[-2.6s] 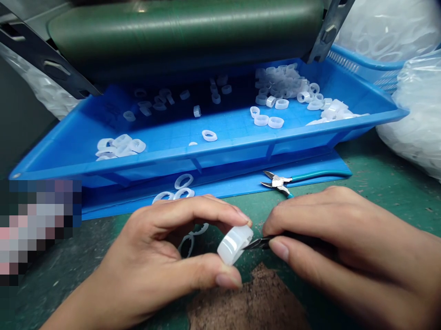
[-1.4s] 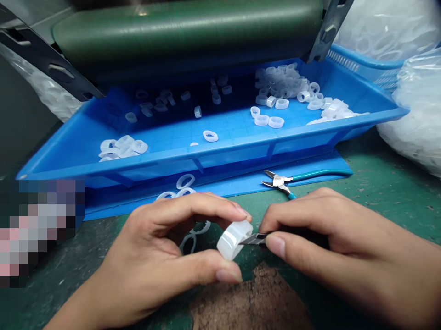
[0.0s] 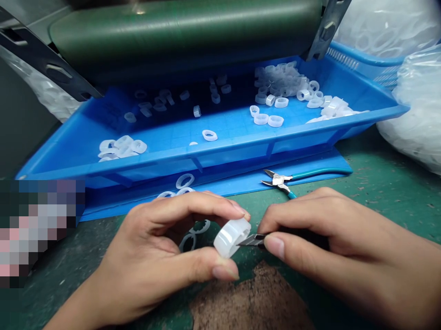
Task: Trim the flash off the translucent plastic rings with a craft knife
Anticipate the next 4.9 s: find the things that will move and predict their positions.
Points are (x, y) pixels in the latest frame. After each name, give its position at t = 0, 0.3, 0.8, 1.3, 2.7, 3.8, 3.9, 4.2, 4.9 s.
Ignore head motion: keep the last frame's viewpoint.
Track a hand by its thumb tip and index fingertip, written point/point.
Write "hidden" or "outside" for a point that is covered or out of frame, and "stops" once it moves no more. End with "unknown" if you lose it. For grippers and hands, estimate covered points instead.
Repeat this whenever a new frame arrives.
translucent plastic ring: (232, 237) (232, 238) (230, 233) (243, 240) (243, 236) (244, 239) (244, 240) (244, 241) (226, 218)
black craft knife: (276, 238) (276, 238) (276, 258) (276, 228) (285, 215) (286, 218) (287, 219) (284, 220) (292, 207)
left hand: (253, 269)/(248, 220) (253, 275)/(247, 221) (249, 269)/(245, 219) (269, 273)/(257, 237) (277, 271)/(254, 228) (269, 268)/(249, 235) (271, 267)/(251, 235) (282, 265)/(259, 217) (253, 241)/(240, 203)
right hand: (220, 237)/(237, 237) (246, 241)/(262, 261) (198, 251)/(226, 246) (194, 266)/(239, 255) (228, 244)/(273, 246) (234, 255)/(271, 251) (234, 255)/(277, 252) (234, 253)/(278, 256) (261, 215)/(281, 238)

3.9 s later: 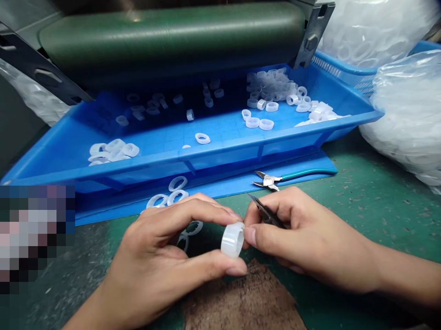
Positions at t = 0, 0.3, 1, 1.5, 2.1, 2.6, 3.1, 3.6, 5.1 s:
translucent plastic ring: (233, 239) (233, 241) (214, 218) (213, 225) (218, 224) (215, 221) (228, 218) (232, 215) (233, 222)
black craft knife: (273, 218) (271, 219) (278, 206) (258, 229) (258, 232) (265, 225) (283, 203) (282, 201) (287, 199)
left hand: (257, 264)/(239, 235) (268, 262)/(247, 217) (239, 238)/(228, 204) (234, 245)/(228, 211) (250, 247)/(233, 218) (242, 238)/(228, 208) (239, 239)/(237, 205) (232, 231)/(240, 206) (227, 242)/(235, 212)
right hand: (223, 254)/(264, 249) (223, 253)/(265, 253) (248, 215)/(268, 236) (267, 227)/(238, 237) (266, 225)/(240, 231) (255, 230)/(263, 258) (213, 235)/(252, 239) (211, 227)/(243, 228) (218, 246)/(240, 235)

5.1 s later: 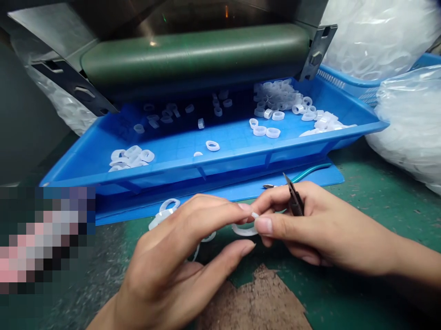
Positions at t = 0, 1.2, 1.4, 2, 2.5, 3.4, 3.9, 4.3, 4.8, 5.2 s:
translucent plastic ring: (246, 225) (262, 224) stops
translucent plastic ring: hidden (242, 245) (236, 232) (236, 232) (237, 234) (236, 236) (237, 238) (237, 237) (240, 241) (242, 247)
black craft knife: (297, 204) (295, 210) (282, 220) (276, 229) (274, 233) (275, 235) (274, 236) (275, 237) (275, 239) (275, 248)
left hand: (239, 244)/(249, 215) (254, 273)/(260, 229) (247, 254)/(251, 214) (251, 253)/(265, 212) (252, 253)/(265, 212) (278, 251)/(269, 200) (250, 253)/(262, 215) (253, 259)/(264, 217) (252, 260)/(265, 220) (251, 274)/(269, 231)
right hand: (234, 245)/(252, 237) (250, 245)/(255, 227) (263, 228)/(278, 235) (262, 228)/(292, 261) (259, 233)/(285, 267) (229, 243)/(241, 242) (218, 238)/(232, 235) (230, 238)/(248, 240) (264, 237)/(302, 274) (265, 243)/(281, 278)

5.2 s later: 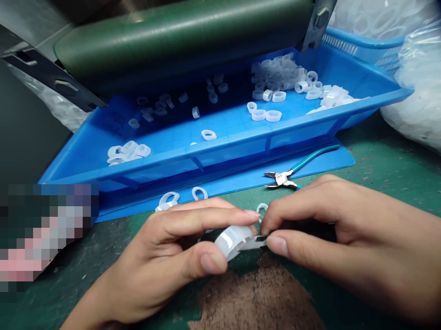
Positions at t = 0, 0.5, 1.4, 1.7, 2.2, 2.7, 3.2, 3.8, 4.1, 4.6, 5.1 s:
left hand: (242, 273)/(264, 223) (242, 265)/(261, 218) (242, 266)/(258, 220) (248, 272)/(260, 222) (243, 268)/(259, 220) (243, 269)/(259, 219) (242, 272)/(258, 220) (238, 278)/(257, 224) (236, 276)/(256, 225) (237, 281)/(266, 232) (238, 270)/(256, 221)
right hand: (265, 234)/(282, 270) (267, 229)/(302, 269) (262, 228)/(281, 262) (232, 239)/(245, 245) (210, 238)/(232, 240) (209, 240)/(229, 240) (208, 241)/(228, 241) (208, 239)/(227, 237) (252, 240)/(279, 266) (257, 245)/(298, 282) (256, 237)/(289, 274)

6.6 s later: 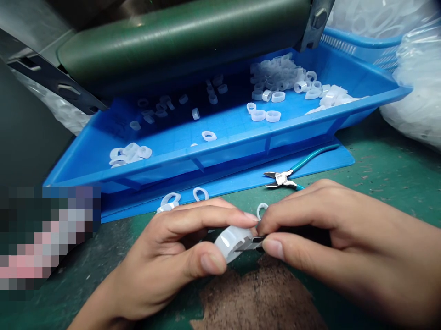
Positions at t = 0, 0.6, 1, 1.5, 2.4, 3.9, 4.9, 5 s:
translucent plastic ring: (233, 243) (232, 241) (236, 247) (252, 249) (248, 247) (248, 245) (234, 228) (230, 223)
black craft knife: (275, 238) (276, 241) (286, 217) (287, 218) (285, 215) (286, 211) (302, 197) (298, 197)
left hand: (240, 276)/(262, 229) (245, 269)/(261, 224) (254, 297)/(247, 231) (284, 301)/(269, 241) (281, 298)/(269, 236) (280, 303)/(270, 227) (253, 271)/(241, 209) (242, 254)/(239, 200)
right hand: (257, 237)/(294, 272) (249, 255)/(258, 251) (239, 273)/(253, 255) (258, 266)/(276, 261) (243, 265)/(278, 255) (251, 256)/(279, 273) (261, 215)/(275, 231) (269, 211)/(274, 230)

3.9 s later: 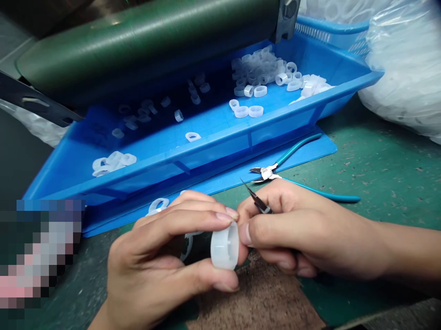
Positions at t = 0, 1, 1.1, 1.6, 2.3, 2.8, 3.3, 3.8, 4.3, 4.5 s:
translucent plastic ring: (225, 245) (207, 230) (202, 226) (198, 227) (203, 229) (206, 232) (207, 231) (208, 232) (202, 233) (202, 235)
black craft knife: (263, 207) (279, 191) (275, 192) (251, 207) (252, 204) (253, 205) (253, 207) (252, 208) (252, 209) (251, 211)
left hand: (254, 299)/(242, 225) (227, 271)/(214, 210) (215, 255)/(212, 202) (215, 259)/(214, 200) (218, 274)/(219, 207) (214, 261)/(222, 204) (217, 267)/(223, 206) (223, 279)/(223, 211) (211, 271)/(218, 209) (206, 273)/(217, 210)
right hand: (230, 255)/(256, 269) (240, 213)/(254, 228) (247, 208)/(254, 227) (261, 198)/(233, 203) (262, 193)/(232, 198) (261, 189)/(238, 202) (263, 188)/(234, 201) (263, 188)/(231, 202) (257, 198)/(229, 206) (256, 201)/(235, 215)

